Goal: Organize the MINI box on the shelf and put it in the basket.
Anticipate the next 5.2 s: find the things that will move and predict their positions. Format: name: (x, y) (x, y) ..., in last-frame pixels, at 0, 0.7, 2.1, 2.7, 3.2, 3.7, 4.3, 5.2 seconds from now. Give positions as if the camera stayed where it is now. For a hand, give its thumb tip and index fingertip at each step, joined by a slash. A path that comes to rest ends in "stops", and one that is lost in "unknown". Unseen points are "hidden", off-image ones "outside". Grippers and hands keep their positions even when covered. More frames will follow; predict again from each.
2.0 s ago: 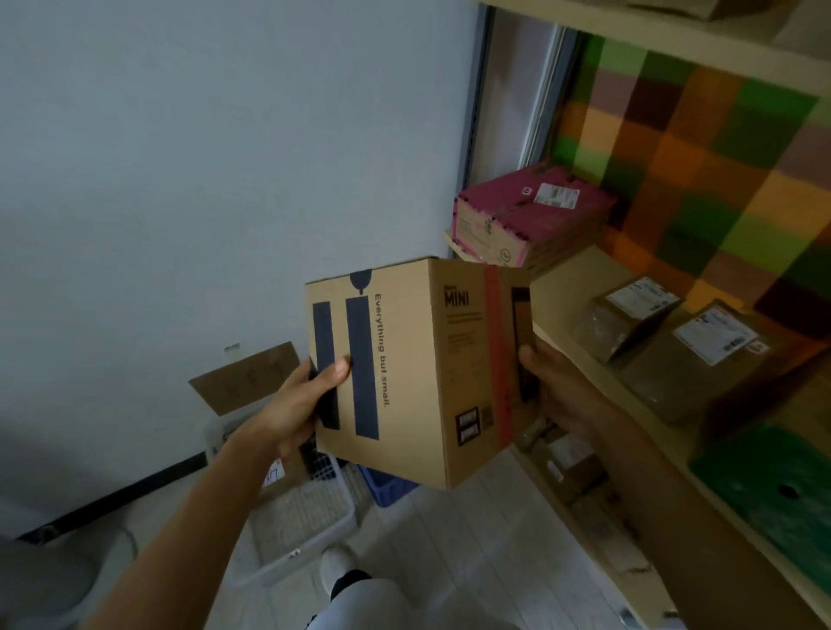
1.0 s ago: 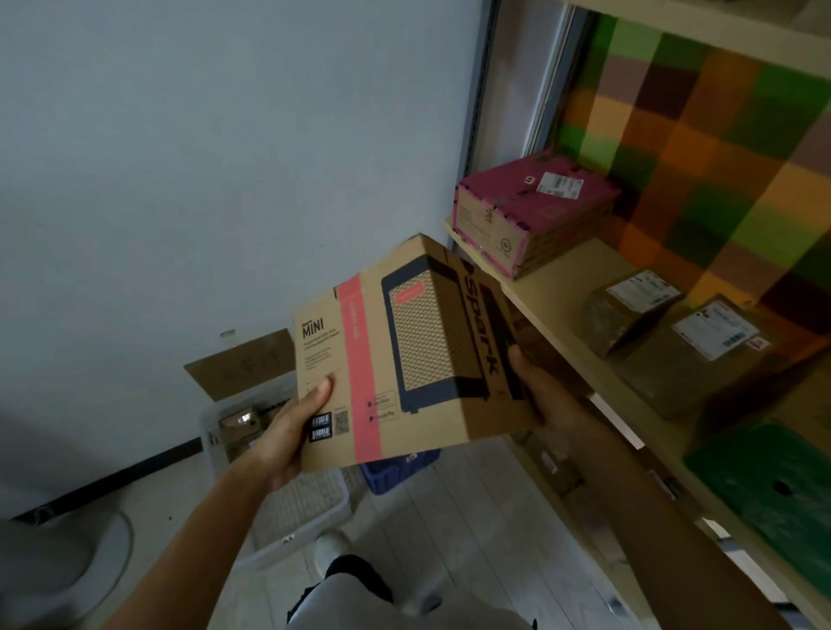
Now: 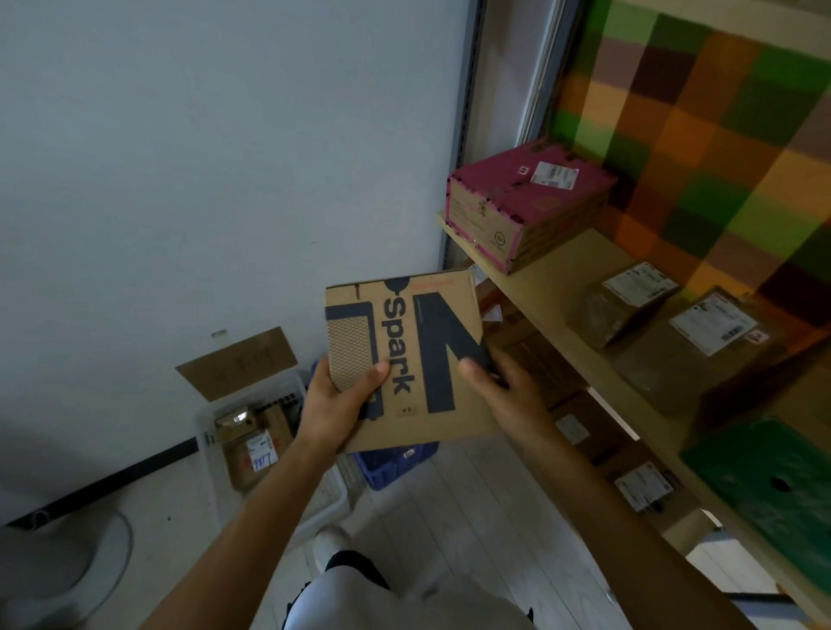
brown Spark MINI cardboard box: (412, 360) (430, 365) (425, 376) (444, 374) (414, 383) (430, 378) (425, 371) (441, 365)
left hand: (388, 364)/(362, 353) (360, 350)/(358, 349) (404, 372)/(376, 361) (354, 388)/(362, 379) (375, 383)/(364, 369) (353, 389)/(343, 355) (399, 363)/(377, 343) (388, 341)/(370, 329)
right hand: (464, 357)/(465, 345) (482, 377)/(489, 354) (445, 381)/(471, 354) (501, 367)/(500, 348) (467, 379)/(476, 359) (504, 379)/(484, 374) (474, 366)/(481, 345) (470, 384)/(497, 351)

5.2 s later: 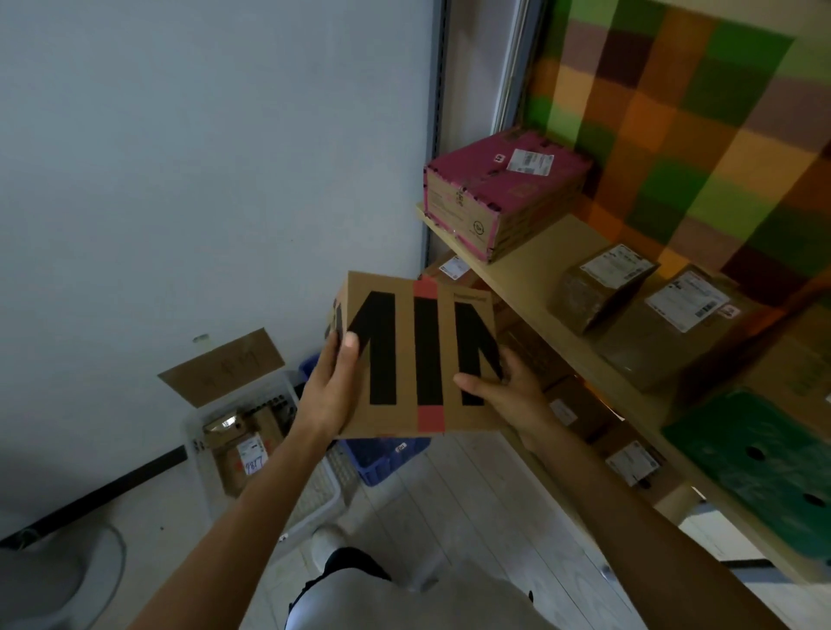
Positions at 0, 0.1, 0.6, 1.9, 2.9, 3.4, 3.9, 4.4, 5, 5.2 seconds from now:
brown Spark MINI cardboard box: (418, 355) (420, 365) (415, 365) (410, 379) (425, 382) (419, 389) (409, 401) (285, 425) (209, 389) (221, 405)
left hand: (359, 333)/(346, 323) (380, 351)/(355, 332) (355, 362)/(338, 341) (329, 321)/(366, 356) (369, 380)/(364, 386) (297, 341)/(356, 366) (350, 407)/(347, 388) (260, 469)/(250, 462) (159, 435)/(124, 450) (179, 433)/(171, 436)
right hand: (447, 372)/(475, 338) (444, 375)/(471, 335) (498, 344)/(504, 333) (508, 330)/(477, 346) (463, 360)/(464, 354) (511, 327)/(482, 350) (458, 382)/(463, 357) (334, 419)/(372, 398) (272, 387)/(266, 379) (273, 396)/(269, 389)

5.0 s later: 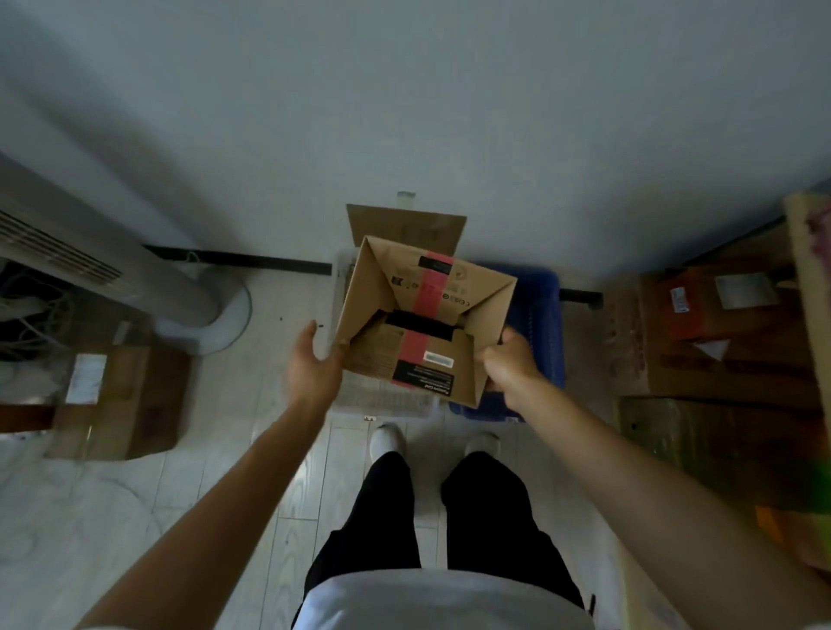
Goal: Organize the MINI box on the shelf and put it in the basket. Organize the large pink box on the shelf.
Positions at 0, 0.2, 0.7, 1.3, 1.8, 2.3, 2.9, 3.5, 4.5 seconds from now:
brown Spark MINI cardboard box: (422, 322) (410, 333) (396, 371) (376, 380) (380, 383) (380, 363) (393, 373) stops
left hand: (350, 339)/(309, 322) (360, 331)/(349, 321) (358, 347)/(345, 349) (362, 364)/(356, 362) (363, 387)/(359, 372) (370, 335)/(374, 335) (473, 191)/(466, 207) outside/(776, 281) outside
right hand: (478, 351)/(474, 334) (462, 346)/(459, 329) (433, 361)/(433, 351) (399, 369)/(402, 370) (398, 378)/(403, 372) (434, 317)/(426, 337) (663, 225)/(597, 243) outside outside

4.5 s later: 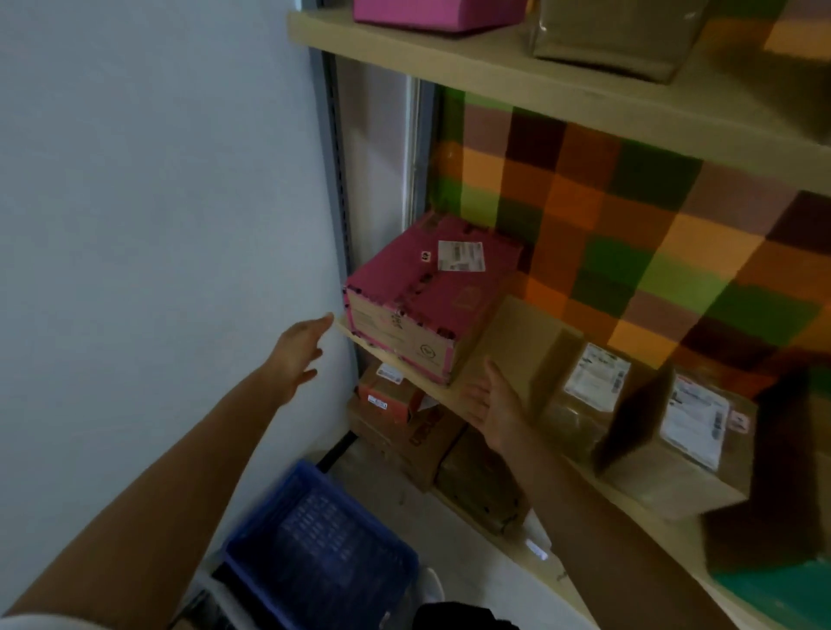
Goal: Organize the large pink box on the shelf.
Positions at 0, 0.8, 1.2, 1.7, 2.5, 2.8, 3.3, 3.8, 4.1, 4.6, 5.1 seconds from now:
large pink cardboard box: (431, 294) (427, 304) (408, 345) (407, 345) (360, 404) (296, 488) (264, 567) (330, 552) (394, 539) (451, 614) outside
left hand: (334, 312)/(324, 323) (363, 283)/(350, 294) (336, 339)/(313, 327) (368, 349)/(339, 350) (291, 425)/(282, 423) (189, 537)/(179, 538) outside (180, 617)/(180, 592) (260, 578)/(264, 554) outside/(275, 626) outside
right hand: (481, 355)/(465, 379) (455, 327)/(450, 328) (414, 398)/(429, 388) (457, 304)/(497, 288) (407, 339)/(416, 345) (339, 423)/(353, 419) (323, 527)/(339, 510) (404, 534)/(425, 511) (488, 559)/(502, 548) outside/(625, 627) outside

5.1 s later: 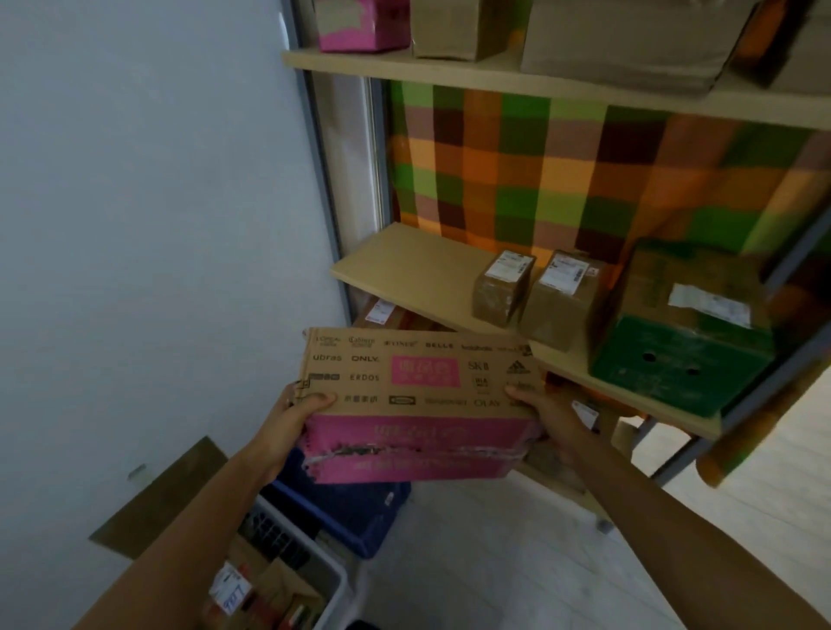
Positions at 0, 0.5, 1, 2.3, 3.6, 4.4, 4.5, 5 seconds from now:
large pink cardboard box: (421, 403) (426, 418) (437, 421) (441, 467) (432, 433) (437, 439) (439, 444) (441, 428)
left hand: (339, 393)/(340, 381) (295, 354)/(335, 368) (365, 436)/(350, 416) (369, 458)/(353, 449) (364, 435)/(351, 427) (366, 443)/(357, 434) (363, 436)/(354, 433) (373, 417)/(356, 409)
right hand: (501, 385)/(500, 381) (560, 359)/(525, 382) (507, 420)/(514, 404) (517, 409)/(520, 432) (504, 429)/(509, 416) (507, 427)/(511, 424) (511, 431)/(515, 427) (515, 412)/(510, 405)

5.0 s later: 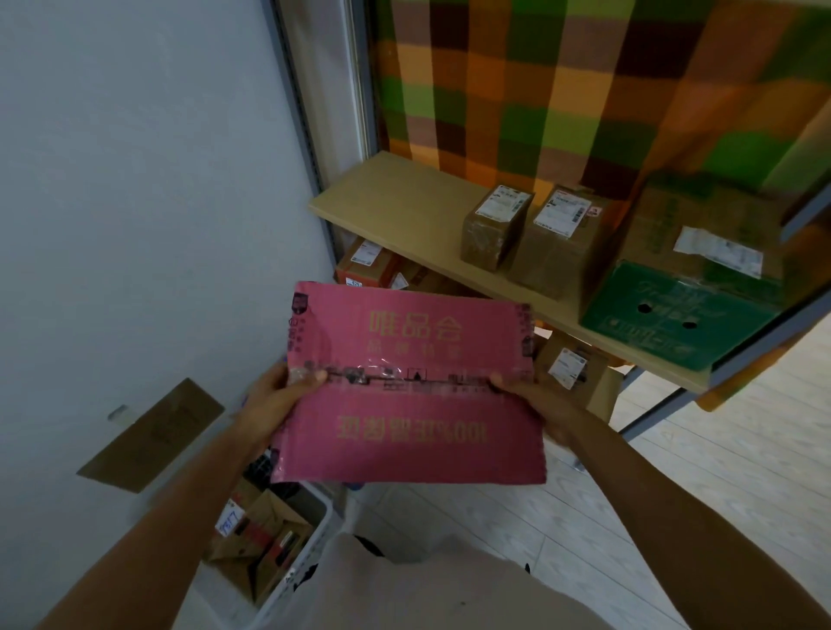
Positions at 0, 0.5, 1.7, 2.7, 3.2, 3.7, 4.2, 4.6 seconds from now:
large pink cardboard box: (412, 383) (416, 405) (404, 384) (410, 382) (402, 394) (345, 364) (365, 350) (388, 377)
left hand: (334, 372)/(321, 360) (339, 395)/(328, 385) (298, 364)/(311, 359) (309, 397)/(311, 394) (394, 380)/(378, 372) (320, 367)/(323, 362) (286, 351)/(250, 309) (305, 360)/(273, 349)
right hand: (491, 368)/(489, 358) (480, 387)/(492, 374) (558, 326)/(505, 346) (523, 355)/(501, 378) (405, 375)/(417, 360) (455, 361)/(443, 377) (474, 365)/(464, 369) (471, 372)/(481, 369)

